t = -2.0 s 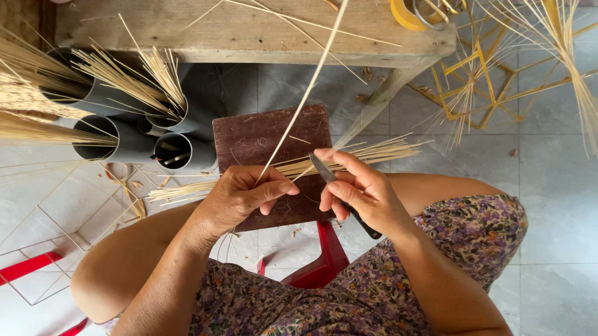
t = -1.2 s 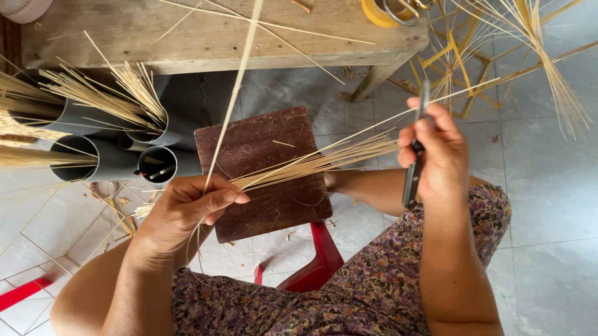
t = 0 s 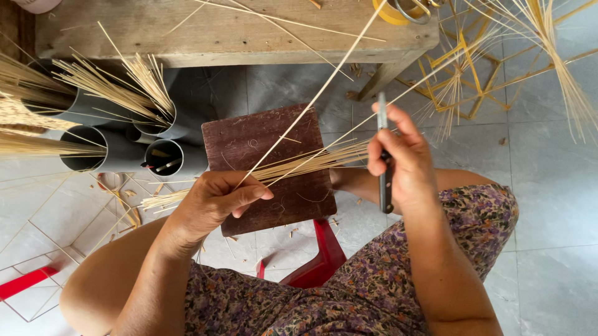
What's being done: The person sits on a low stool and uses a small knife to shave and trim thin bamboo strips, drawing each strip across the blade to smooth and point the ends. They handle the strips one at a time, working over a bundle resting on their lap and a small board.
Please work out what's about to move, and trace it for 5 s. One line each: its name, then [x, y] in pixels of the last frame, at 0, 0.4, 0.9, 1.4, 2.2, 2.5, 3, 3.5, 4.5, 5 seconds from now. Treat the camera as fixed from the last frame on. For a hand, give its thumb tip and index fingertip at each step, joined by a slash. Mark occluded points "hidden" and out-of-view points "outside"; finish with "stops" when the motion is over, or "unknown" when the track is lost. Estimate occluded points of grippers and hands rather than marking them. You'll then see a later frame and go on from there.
small black-handled knife: [384, 154] [479, 133] [324, 196] [396, 151] [372, 167] [291, 241] [320, 194] [343, 179] [388, 159] [461, 144]
thin bamboo strip: [353, 131] [312, 134] [356, 133] [362, 132] [235, 121] [213, 117] [156, 144] [347, 141] [334, 146] [305, 144]
thin bamboo strip: [306, 107] [256, 99] [318, 110] [303, 107] [201, 99] [205, 96] [255, 101] [339, 105] [351, 108] [331, 103]
left hand: [261, 190]/[268, 195] [231, 184]/[239, 190] [280, 184]/[287, 188] [269, 185]/[276, 190] [231, 146]/[236, 138] [243, 146]/[243, 137] [272, 161]/[281, 157] [269, 157]/[270, 145] [260, 182]/[260, 181] [243, 180]/[248, 178]
right hand: [385, 132]/[379, 108] [504, 105]/[516, 85] [315, 184]/[301, 160] [398, 131]/[390, 110] [373, 152]/[358, 143] [279, 230]/[255, 203] [320, 175]/[310, 144] [339, 167]/[331, 137] [386, 139]/[383, 116] [474, 118]/[482, 96]

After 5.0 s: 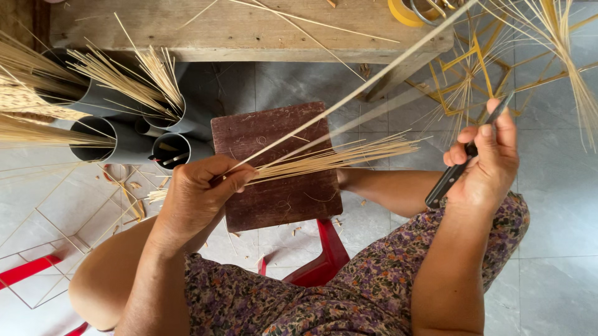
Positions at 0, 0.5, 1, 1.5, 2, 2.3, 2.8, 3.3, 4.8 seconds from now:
small black-handled knife: [470, 149] [321, 201] [375, 169] [459, 151] [320, 202] [345, 185] [423, 159] [387, 173] [430, 161]
thin bamboo strip: [313, 143] [358, 142] [350, 144] [307, 137] [368, 139] [348, 145] [330, 147] [320, 128] [308, 132]
thin bamboo strip: [341, 103] [377, 114] [373, 112] [321, 102] [377, 113] [381, 114] [334, 111] [315, 104] [305, 100]
left hand: [250, 176]/[255, 175] [290, 179]/[287, 176] [277, 177]/[275, 179] [252, 169]/[252, 170] [290, 180]/[284, 181] [286, 179]/[282, 177] [257, 173]/[258, 171] [265, 164]/[263, 166] [257, 161]/[256, 161]
right hand: [485, 123]/[493, 102] [311, 189]/[302, 163] [374, 151]/[368, 128] [475, 127]/[482, 106] [311, 189]/[301, 165] [339, 168]/[330, 148] [433, 133]/[435, 111] [387, 153]/[383, 127] [428, 141]/[430, 128]

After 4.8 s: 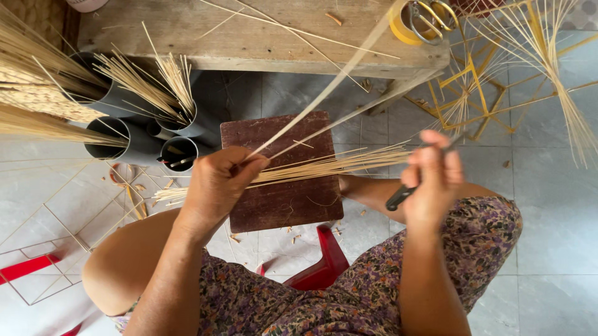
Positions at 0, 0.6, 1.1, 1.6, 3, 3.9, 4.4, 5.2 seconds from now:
small black-handled knife: [428, 170] [355, 178] [404, 71] [324, 49] [353, 188] [342, 193] [344, 193] [470, 162]
thin bamboo strip: [313, 135] [395, 159] [282, 27] [269, 25] [262, 29] stops
thin bamboo strip: [310, 107] [406, 154] [100, 67] [216, 73] [359, 144] [367, 148] [348, 150] [293, 145]
left hand: [263, 163]/[261, 164] [292, 184]/[289, 178] [95, 102]/[141, 93] [200, 116]/[208, 107] [292, 183]/[297, 167] [309, 181]/[311, 167] [305, 185]/[308, 171] [245, 171]/[251, 166]
right hand: [426, 151]/[428, 138] [339, 168]/[342, 161] [386, 69]/[392, 65] [311, 28]/[302, 28] [349, 168]/[339, 144] [336, 181]/[360, 155] [341, 183]/[345, 157] [486, 137]/[506, 125]

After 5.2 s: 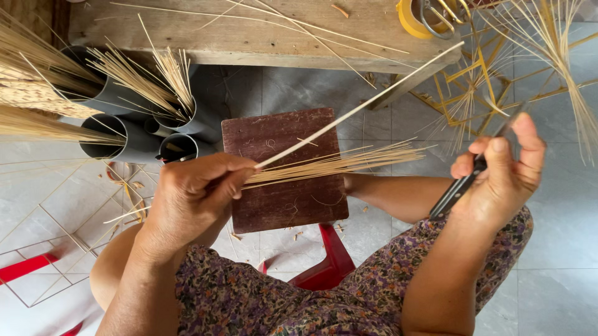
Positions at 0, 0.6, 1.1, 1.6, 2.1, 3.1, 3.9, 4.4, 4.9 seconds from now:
small black-handled knife: [479, 161] [356, 191] [422, 168] [346, 194] [416, 168] [380, 174] [387, 170] [324, 206] [353, 188]
thin bamboo strip: [299, 145] [314, 169] [289, 175] [309, 168] [305, 171] [312, 171] [137, 136] [283, 138] [334, 150]
left hand: [249, 173]/[255, 167] [276, 188]/[279, 178] [261, 188]/[267, 177] [286, 181]/[288, 174] [280, 182]/[284, 177] [290, 182]/[291, 175] [101, 115]/[99, 115] [238, 138]/[239, 133] [307, 178]/[315, 177]
right hand: [497, 136]/[518, 124] [351, 176]/[348, 145] [431, 147]/[432, 126] [343, 179]/[338, 147] [427, 147]/[424, 127] [384, 155]/[378, 136] [393, 148]/[383, 130] [317, 195]/[309, 157] [349, 168]/[339, 145]

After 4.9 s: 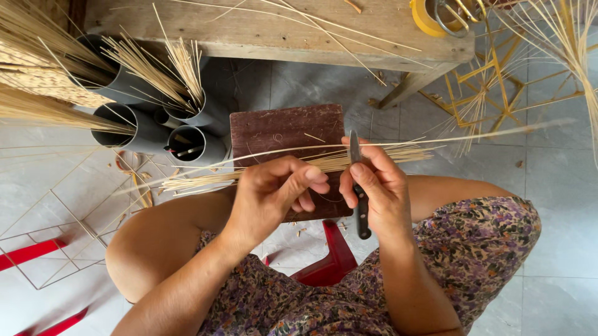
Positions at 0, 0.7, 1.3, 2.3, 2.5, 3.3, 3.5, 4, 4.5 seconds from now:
small black-handled knife: [359, 185] [350, 186] [356, 183] [357, 187] [355, 183] [324, 221] [323, 210] [307, 203] [308, 244]
thin bamboo strip: [341, 146] [382, 133] [370, 141] [356, 132] [361, 137] [360, 145] [345, 131] [312, 110] [226, 89]
left hand: [312, 172]/[320, 172] [303, 177]/[307, 163] [299, 179]/[304, 164] [297, 169]/[301, 158] [299, 175]/[302, 163] [299, 170]/[304, 164] [296, 163]/[306, 163] [291, 136]/[307, 140] [213, 62]/[233, 59]
right hand: [355, 165]/[346, 142] [344, 168]/[337, 146] [352, 165]/[345, 146] [354, 183]/[377, 134] [349, 180]/[360, 135] [331, 222]/[311, 204] [325, 212]/[306, 195] [301, 202]/[284, 186] [296, 243]/[277, 233]

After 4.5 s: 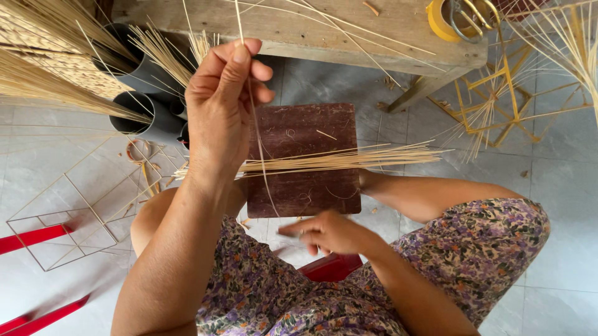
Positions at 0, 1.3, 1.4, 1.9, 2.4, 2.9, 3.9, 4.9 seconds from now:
small black-handled knife: [313, 241] [456, 177] [467, 177] [412, 205] [368, 192] [430, 179] [382, 190] [378, 193]
thin bamboo strip: [249, 79] [359, 172] [358, 172] [378, 150] [359, 163] [345, 169] [355, 164] [356, 162]
left hand: [238, 53]/[256, 51] [307, 190]/[313, 187] [304, 189]/[309, 187] [306, 181]/[314, 187] [314, 185]/[321, 183] [301, 186]/[310, 182] [318, 184]/[320, 178] [326, 178]/[329, 172]
right hand: [302, 239]/[283, 228] [466, 158]/[470, 133] [478, 155]/[483, 134] [411, 184]/[409, 145] [363, 178]/[356, 156] [433, 158]/[430, 138] [376, 171]/[367, 152] [373, 181]/[369, 151]

